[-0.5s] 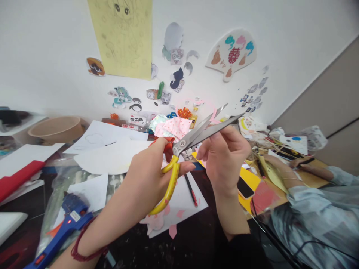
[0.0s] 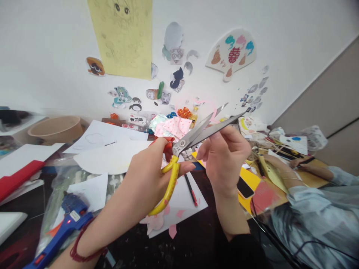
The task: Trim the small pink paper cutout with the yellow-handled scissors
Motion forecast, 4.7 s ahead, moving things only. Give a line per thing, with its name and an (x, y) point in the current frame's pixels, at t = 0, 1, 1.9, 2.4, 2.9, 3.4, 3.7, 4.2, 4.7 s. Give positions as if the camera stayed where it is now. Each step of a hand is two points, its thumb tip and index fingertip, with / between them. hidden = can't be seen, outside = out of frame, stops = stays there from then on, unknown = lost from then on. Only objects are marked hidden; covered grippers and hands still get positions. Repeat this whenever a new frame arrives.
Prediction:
small pink paper cutout: (214, 119) (215, 121) (217, 122) (216, 121) (216, 120) (217, 121) (218, 121) (219, 121) (221, 122)
right hand: (210, 129)/(208, 134) (210, 129)/(210, 133) (208, 132)/(209, 133) (215, 132)/(216, 130) (205, 137)/(206, 135) (207, 137)/(208, 136) (207, 137)/(207, 138) (207, 138)/(209, 138) (209, 135)/(211, 131)

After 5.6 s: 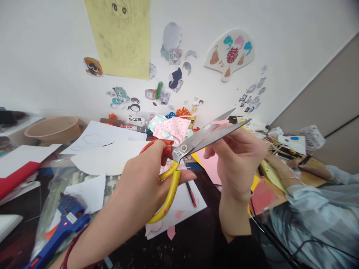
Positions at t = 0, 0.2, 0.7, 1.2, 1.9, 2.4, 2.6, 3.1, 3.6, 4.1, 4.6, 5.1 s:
yellow-handled scissors: (182, 150) (183, 150) (183, 152) (184, 154) (184, 155) stops
small pink paper cutout: (219, 123) (220, 123) (222, 125) (225, 125) (226, 128) (226, 130) (226, 130) (227, 131) (227, 129) (220, 131) (216, 133) (214, 135)
left hand: (185, 168)/(166, 164) (184, 167)/(165, 166) (185, 166)/(167, 167) (185, 172)/(167, 169) (189, 173)/(166, 170) (194, 177)/(165, 174) (193, 178)/(164, 175) (182, 179)/(163, 177) (169, 183)/(166, 174) (174, 177)/(165, 168) (175, 176)/(165, 168) (181, 177)/(165, 170)
right hand: (209, 135)/(211, 137) (210, 136)/(210, 137) (210, 136)/(214, 137) (213, 136)/(215, 137) (224, 136)/(229, 133) (225, 138)/(231, 137) (225, 139)/(229, 139) (227, 139)/(232, 140) (228, 138)/(233, 141) (218, 139)/(223, 142) (215, 141)/(221, 145) (215, 143)/(218, 147)

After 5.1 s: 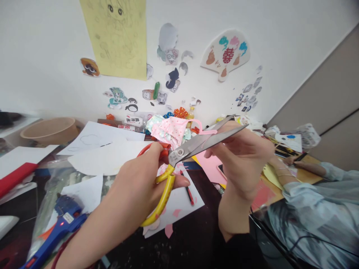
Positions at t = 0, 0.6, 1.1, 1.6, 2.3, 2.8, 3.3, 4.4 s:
yellow-handled scissors: (178, 154) (178, 156) (178, 156) (178, 157) (176, 155) (144, 162) hidden (158, 125)
small pink paper cutout: (206, 132) (206, 132) (206, 133) (205, 133) (207, 130) (206, 129) (191, 131) (171, 159)
left hand: (176, 174)/(160, 167) (175, 171)/(160, 169) (175, 171)/(161, 170) (176, 173)/(161, 172) (169, 176)/(161, 167) (134, 175)/(128, 170) unknown
right hand: (207, 140)/(209, 143) (207, 139)/(210, 142) (208, 140)/(209, 142) (207, 140)/(209, 141) (207, 138)/(211, 139) (211, 129)/(213, 128) (193, 133)/(194, 133) (175, 156)/(176, 159)

